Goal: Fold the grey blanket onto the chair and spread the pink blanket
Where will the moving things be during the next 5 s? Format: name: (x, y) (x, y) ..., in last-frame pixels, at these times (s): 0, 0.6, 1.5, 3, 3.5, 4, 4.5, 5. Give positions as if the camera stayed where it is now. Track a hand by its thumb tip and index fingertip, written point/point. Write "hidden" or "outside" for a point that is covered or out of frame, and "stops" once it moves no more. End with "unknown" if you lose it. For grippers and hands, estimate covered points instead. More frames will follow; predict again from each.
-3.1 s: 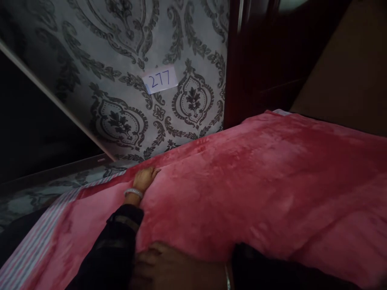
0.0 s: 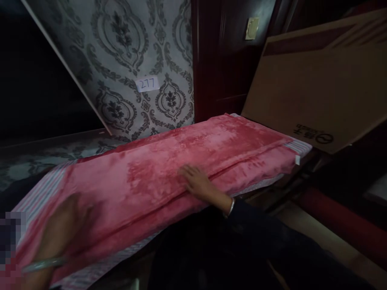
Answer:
pink fleece blanket: (181, 160) (180, 159) (184, 153) (187, 153) (187, 151) (186, 153) stops
left hand: (104, 200)/(104, 184) (188, 183)/(190, 183) (206, 175)/(202, 165) (204, 174)/(205, 176) (204, 175)/(206, 177) (204, 176)/(209, 171) (211, 168)/(214, 166) (216, 151)/(217, 145)
right hand: (181, 184)/(177, 173) (227, 166)/(221, 162) (237, 153)/(234, 149) (247, 157)/(240, 154) (248, 155)/(241, 154) (233, 151)/(234, 142) (223, 158)/(222, 150) (223, 160)/(221, 151)

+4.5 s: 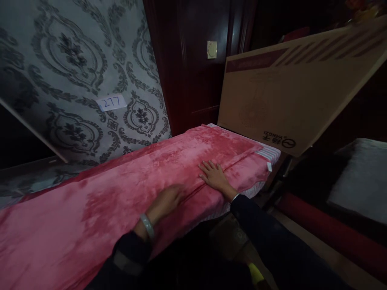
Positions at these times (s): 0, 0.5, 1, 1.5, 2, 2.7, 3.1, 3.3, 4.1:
pink fleece blanket: (157, 179) (158, 175) (167, 173) (176, 176) (177, 169) (178, 171) (186, 175) stops
left hand: (183, 192)/(187, 188) (192, 168)/(194, 160) (186, 152)/(185, 147) (191, 145)/(191, 141) (212, 145)/(213, 141) (197, 139)/(193, 136) (202, 142)/(201, 138) stops
right hand: (199, 175)/(198, 166) (200, 177)/(198, 167) (203, 172)/(200, 165) (211, 166)/(211, 157) (210, 165)/(211, 156) (214, 137)/(214, 132) (203, 137)/(202, 134) (212, 135)/(212, 132) (229, 143)/(229, 138)

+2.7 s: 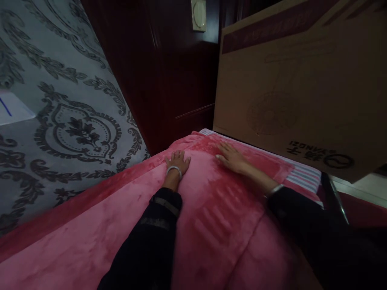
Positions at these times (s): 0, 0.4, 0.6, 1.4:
pink fleece blanket: (163, 222) (177, 221) (179, 221) (177, 228)
left hand: (189, 157)/(183, 151) (198, 162)/(195, 154) (198, 161)/(194, 153) (195, 159)/(191, 152)
right hand: (216, 156)/(215, 145) (198, 153)/(196, 147) (210, 147)/(208, 142) (239, 162)/(236, 151)

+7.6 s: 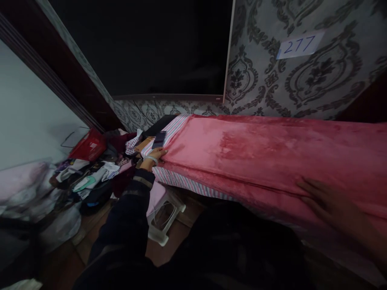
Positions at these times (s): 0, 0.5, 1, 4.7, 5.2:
left hand: (172, 149)/(168, 150) (167, 148)/(164, 147) (171, 150)/(167, 149) (186, 118)/(186, 119) unknown
right hand: (306, 196)/(298, 186) (309, 188)/(304, 184) (299, 193)/(297, 183) unknown

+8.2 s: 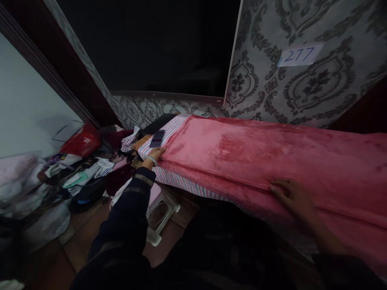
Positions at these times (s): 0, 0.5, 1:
right hand: (270, 186)/(269, 183) (261, 183)/(260, 179) (259, 183)/(257, 179)

